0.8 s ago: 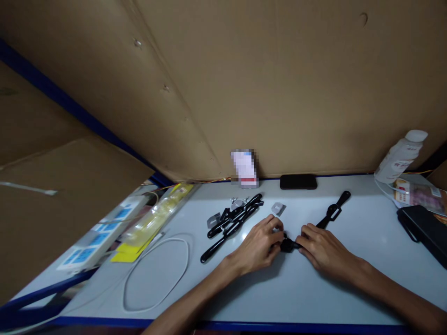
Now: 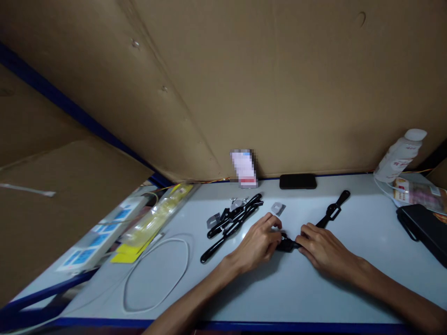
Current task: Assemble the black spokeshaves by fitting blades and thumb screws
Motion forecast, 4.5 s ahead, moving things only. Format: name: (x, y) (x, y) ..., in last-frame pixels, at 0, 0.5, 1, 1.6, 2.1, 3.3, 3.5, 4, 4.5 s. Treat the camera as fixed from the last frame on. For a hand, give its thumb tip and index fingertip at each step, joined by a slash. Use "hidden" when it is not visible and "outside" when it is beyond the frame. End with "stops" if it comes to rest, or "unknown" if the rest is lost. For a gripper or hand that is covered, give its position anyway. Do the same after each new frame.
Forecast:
left hand: (274, 237)/(279, 248) (271, 234)/(281, 240) (271, 237)/(280, 239) (274, 239)/(284, 235) (275, 249)/(282, 240) (277, 246)/(282, 239) (276, 244)/(277, 240) (281, 244)/(282, 234) (282, 234)/(287, 234)
right hand: (302, 247)/(300, 249) (302, 247)/(301, 249) (304, 244)/(302, 247) (309, 243)/(293, 235) (309, 244)/(289, 234) (309, 243)/(292, 235) (305, 243)/(295, 238) (305, 242)/(297, 240) (307, 239)/(299, 242)

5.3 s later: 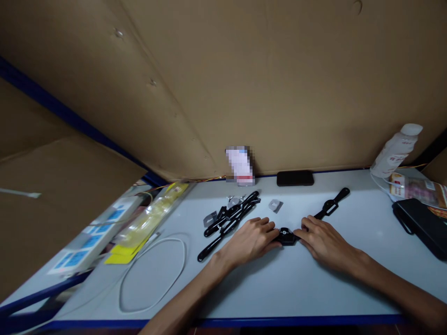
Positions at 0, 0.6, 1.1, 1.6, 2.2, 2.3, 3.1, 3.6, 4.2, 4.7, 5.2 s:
black spokeshave: (286, 238) (287, 239) (285, 242) (287, 255) (293, 247) (294, 247) (330, 220) stops
black spokeshave: (330, 207) (330, 207) (330, 207) (330, 207) (331, 207) (336, 207) (312, 218) (300, 236) (286, 245) (291, 241) (286, 240)
slotted steel blade: (275, 205) (275, 205) (275, 205) (275, 205) (275, 205) (275, 205) (275, 205) (275, 205) (275, 205) (275, 205) (270, 212)
left hand: (282, 244)/(272, 240) (281, 234)/(291, 233) (281, 236)/(292, 240) (281, 250)/(288, 260) (269, 252)/(270, 247) (269, 248)/(270, 246) (300, 261)/(300, 268) (232, 195)/(237, 197) (242, 196)/(248, 193) (268, 217)/(267, 206) (268, 216)/(269, 207)
right hand: (304, 236)/(299, 240) (305, 236)/(297, 239) (303, 237)/(294, 240) (302, 243)/(298, 252) (343, 208)/(332, 202) (349, 210)/(344, 210) (324, 224)/(321, 223) (313, 238)/(314, 240) (302, 248)/(299, 250) (309, 238)/(304, 240) (302, 235)/(298, 237)

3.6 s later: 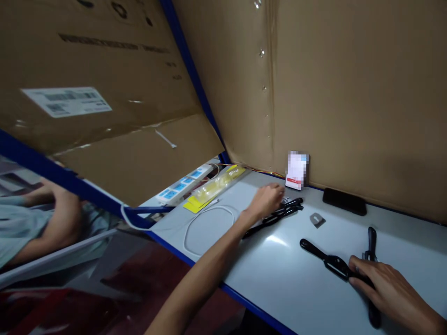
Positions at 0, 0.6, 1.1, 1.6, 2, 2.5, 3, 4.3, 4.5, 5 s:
black spokeshave: (337, 267) (321, 268) (327, 267) (323, 263) (319, 259) stops
slotted steel blade: (317, 220) (317, 220) (317, 220) (311, 226) (323, 249) (322, 255) stops
left hand: (281, 195)/(284, 198) (288, 199)/(294, 198) (306, 230)/(308, 218) (308, 228)/(310, 220) (321, 242)/(317, 245) (315, 247)/(316, 249) (307, 220)/(308, 221) (298, 234)/(310, 239) (293, 237)/(304, 242) (299, 238)/(302, 233)
right hand: (352, 277)/(353, 280) (337, 280)/(333, 281) (347, 274)/(341, 273) (340, 267)/(334, 266) (339, 266)/(334, 265) (338, 266)/(334, 267) (340, 263)/(335, 257) (345, 258)/(340, 263) stops

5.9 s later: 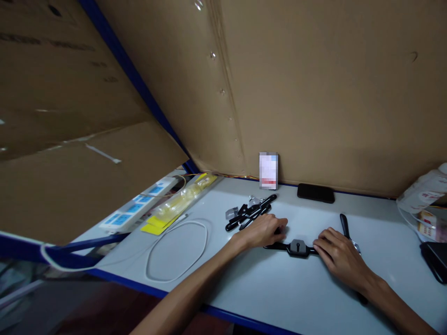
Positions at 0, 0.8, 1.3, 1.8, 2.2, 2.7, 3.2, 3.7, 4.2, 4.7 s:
black cap iron: (279, 231) (299, 239) (299, 247) (298, 247) (298, 247) (298, 247) (298, 247) hidden hidden hidden
silver thumb screw: hidden hidden hidden hidden hidden (252, 199) (292, 228) (304, 243) (300, 243) (300, 243)
left hand: (281, 235)/(280, 233) (293, 236)/(298, 239) (294, 245)/(294, 245) (247, 196)/(252, 193) (247, 201)/(251, 200) (249, 198)/(250, 200) (289, 227)/(288, 231) (300, 244)/(300, 247) (280, 251)/(282, 249) (280, 248)/(283, 248)
right hand: (317, 244)/(314, 251) (319, 242)/(317, 247) (320, 241)/(316, 247) (321, 242)/(316, 246) (320, 243)/(316, 249) (320, 243)/(316, 248) (314, 242)/(308, 242) (307, 243)/(307, 250) (301, 241)/(302, 248) (296, 238)/(297, 247)

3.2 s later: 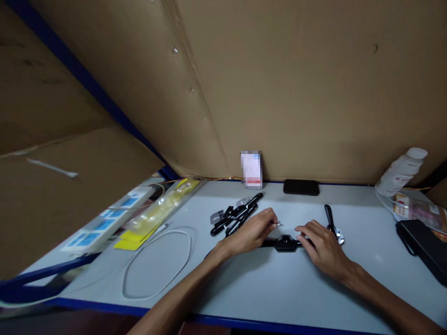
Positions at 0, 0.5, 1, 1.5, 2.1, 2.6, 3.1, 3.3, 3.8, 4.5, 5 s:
silver thumb screw: (279, 223) (290, 237) (287, 237) (287, 238) (287, 238) (285, 238) (283, 237) (289, 236) (288, 237) (285, 238) (292, 234)
left hand: (275, 223)/(275, 227) (286, 238)/(286, 241) (269, 248)/(271, 246) (268, 245)/(272, 244) (274, 249)/(274, 243) (274, 248)/(272, 244) (274, 248)/(273, 243) (274, 247)/(273, 243) (274, 247)/(273, 243) (273, 247)/(274, 241) (274, 246)/(278, 241)
right hand: (300, 234)/(294, 235) (292, 236)/(293, 243) (288, 235)/(290, 242) (284, 233)/(285, 242) (287, 239)/(288, 241) (290, 237)/(288, 243) (286, 236)/(282, 240) (294, 233)/(289, 238) (290, 236)/(292, 245) (288, 236)/(289, 245) (300, 234)/(293, 238)

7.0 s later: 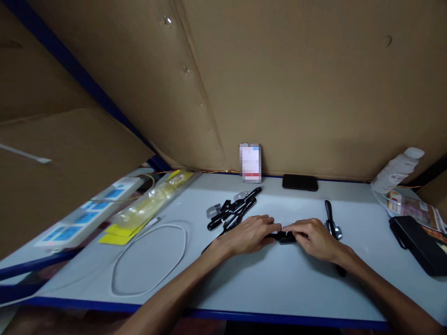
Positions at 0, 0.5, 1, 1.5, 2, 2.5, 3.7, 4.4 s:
black spokeshave: (286, 237) (286, 237) (287, 237) (285, 236) (303, 235) (321, 226) stops
black spokeshave: (236, 206) (236, 206) (236, 206) (236, 206) (236, 206) (235, 206) (280, 237) (281, 236)
left hand: (272, 239)/(276, 237) (272, 240)/(276, 238) (273, 240)/(273, 238) (273, 238)/(274, 236) (229, 194)/(230, 196) (234, 206)/(233, 207) (216, 212)/(215, 204) (223, 213)/(216, 208)
right hand: (298, 233)/(281, 235) (291, 234)/(285, 233) (287, 235)/(291, 234) (286, 229)/(289, 229) (315, 231)/(306, 231) (322, 222)/(322, 224) (298, 233)/(292, 235) (297, 232)/(292, 235)

